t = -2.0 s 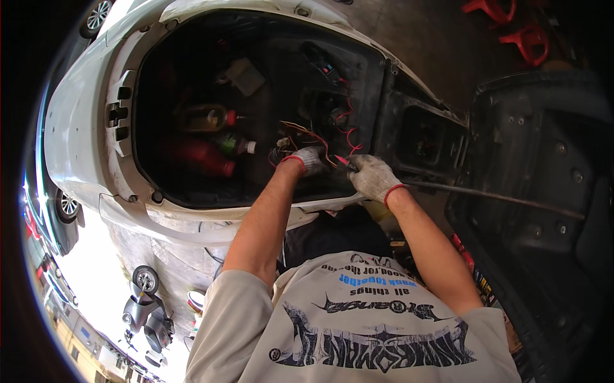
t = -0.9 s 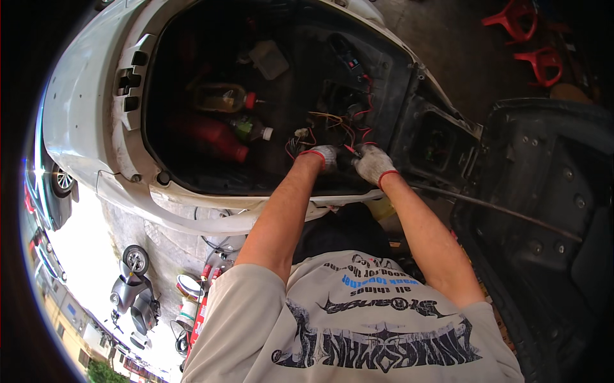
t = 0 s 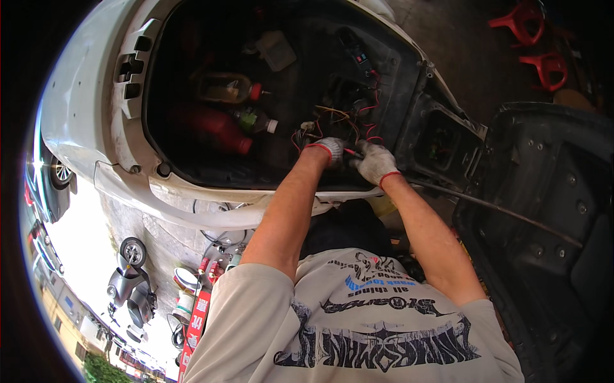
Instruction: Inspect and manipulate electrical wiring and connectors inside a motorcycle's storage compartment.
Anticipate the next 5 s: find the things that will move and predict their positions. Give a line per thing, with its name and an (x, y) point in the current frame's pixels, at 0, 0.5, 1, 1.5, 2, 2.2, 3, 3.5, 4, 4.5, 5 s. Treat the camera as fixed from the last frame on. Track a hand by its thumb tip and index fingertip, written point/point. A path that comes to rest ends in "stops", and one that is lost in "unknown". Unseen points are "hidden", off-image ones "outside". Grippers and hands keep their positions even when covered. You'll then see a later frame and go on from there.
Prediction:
red multimeter test probe: (352, 152) (357, 148) (358, 142) (363, 137) (365, 137) (369, 134) (375, 141) (376, 138) (373, 141) (373, 142) (380, 139)
left hand: (339, 165)/(340, 152) (342, 167)/(343, 154) (349, 167)/(353, 152) (347, 167)/(349, 152) (345, 167)/(348, 153) (345, 166)/(350, 151) (345, 169)/(348, 147) (348, 161)/(353, 145) (346, 157)/(351, 141) (344, 155)/(351, 135) (346, 154)/(349, 135)
right hand: (351, 161)/(360, 148) (354, 158)/(362, 148) (351, 151)/(362, 140) (352, 150)/(362, 142) (356, 149)/(363, 146) (359, 146)/(361, 147) (365, 154)/(376, 139) (367, 150)/(366, 147) (365, 153)/(372, 141) (368, 155)/(368, 158) (374, 149)/(374, 151)

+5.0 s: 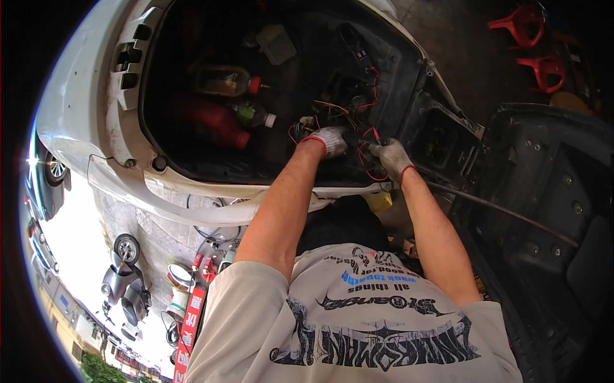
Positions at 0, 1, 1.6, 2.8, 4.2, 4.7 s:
left hand: (342, 151)/(346, 131) (347, 145)/(352, 129) (352, 149)/(361, 137) (350, 146)/(359, 136) (349, 154)/(351, 139) (338, 159)/(347, 138)
right hand: (371, 146)/(371, 148) (371, 147)/(376, 143) (371, 148)/(377, 146) (370, 155)/(374, 154) (371, 156)/(377, 142) (375, 156)/(381, 141)

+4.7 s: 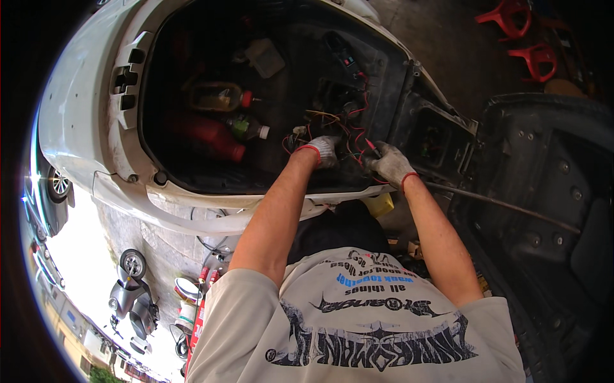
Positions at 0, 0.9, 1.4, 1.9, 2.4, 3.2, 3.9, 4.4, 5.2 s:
red multimeter test probe: (371, 146) (350, 138) (351, 144) (350, 140) (347, 121) (322, 123) (348, 110) (355, 114) (344, 117)
wiring harness with white connectors: (307, 137) (306, 137) (306, 140) (302, 136) (297, 135) (309, 144) (322, 130) (329, 131) (326, 144)
left hand: (333, 165)/(341, 144) (335, 163)/(342, 149) (342, 165)/(345, 150) (337, 164)/(336, 147) (278, 126)/(266, 126) (302, 150)/(303, 146) (314, 131)/(306, 130) (328, 135)/(317, 131) (322, 146)/(313, 143)
right hand: (368, 160)/(375, 144) (354, 145)/(358, 144) (352, 151)/(359, 148) (355, 147)/(356, 145) (349, 132)/(347, 135) (315, 132)/(314, 140) (334, 119)/(328, 121) (339, 124)/(339, 116) (339, 129)/(346, 113)

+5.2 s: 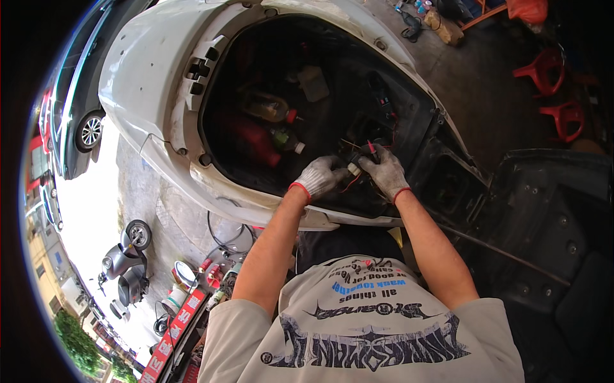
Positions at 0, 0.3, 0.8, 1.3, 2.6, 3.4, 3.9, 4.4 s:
red multimeter test probe: (372, 149) (368, 158) (364, 168) (359, 171) (362, 171) (379, 176) (374, 177) (379, 179)
wiring harness with white connectors: (352, 169) (354, 176) (353, 183) stops
left hand: (348, 170)/(341, 166) (348, 173)/(342, 166) (346, 180)/(350, 171) (347, 177)/(348, 168) (355, 175)/(355, 177) (345, 162)/(345, 162) (339, 156)/(344, 160) (339, 156)/(344, 162)
right hand: (365, 159)/(375, 146) (361, 182)/(361, 161) (363, 191)/(362, 164) (359, 199)/(361, 166) (356, 204)/(363, 169) (368, 204)/(373, 174) (363, 200)/(367, 173) (366, 196)/(373, 170)

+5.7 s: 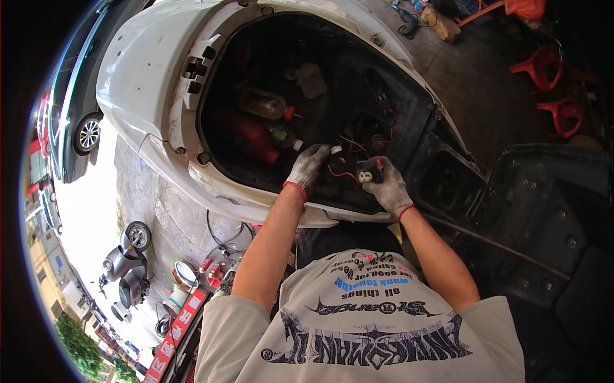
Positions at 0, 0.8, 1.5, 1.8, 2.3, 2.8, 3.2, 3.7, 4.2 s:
red multimeter test probe: (379, 164) (375, 160) (373, 161) (373, 161) (372, 161) (349, 162) (337, 160) (353, 159) (391, 153)
wiring harness with white connectors: (347, 169) (343, 164) (342, 164) (342, 164) (342, 165) (330, 166) (323, 164) (329, 169) (337, 168)
left hand: (327, 145)/(334, 147) (316, 142)/(330, 144) (317, 141)/(332, 142) (316, 140)/(331, 142) (322, 143)/(331, 142) (323, 156)/(322, 149) (317, 158)/(314, 154) (320, 159)/(315, 153) (316, 154)/(307, 145)
right hand: (368, 185)/(374, 163) (359, 180)/(363, 165) (356, 178)/(359, 165) (356, 178)/(359, 167) (356, 179)/(359, 166) (338, 177)/(349, 163) (331, 172)/(338, 161) (345, 174)/(345, 166) (379, 164)/(376, 160)

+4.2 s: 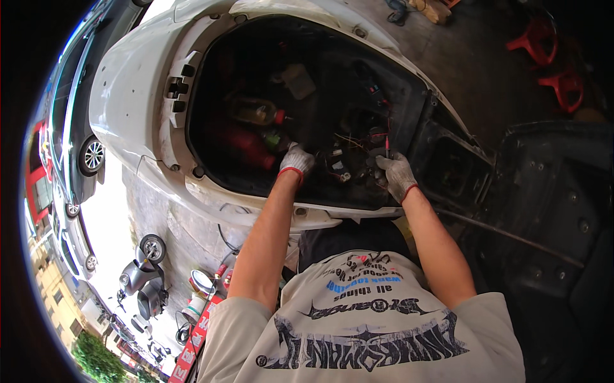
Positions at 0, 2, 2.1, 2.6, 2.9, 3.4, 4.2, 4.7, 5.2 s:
red multimeter test probe: (388, 146) (370, 167) (368, 170) (366, 173) (379, 165) (380, 162) (388, 164) (389, 168) (388, 170)
left hand: (313, 154)/(303, 145) (361, 183)/(360, 172) (361, 184)/(361, 173) (358, 187)/(363, 180) (356, 187)/(358, 179) (371, 174)/(366, 167) (373, 176)/(367, 168) (374, 176)/(374, 169) (377, 179)/(377, 174)
right hand: (376, 158)/(373, 154) (373, 174)/(374, 175) (369, 180)/(371, 185) (364, 184)/(370, 186) (373, 177)/(375, 178) (376, 176)/(381, 170) (385, 172)/(385, 176) (385, 178)/(388, 178) (394, 176)/(396, 176)

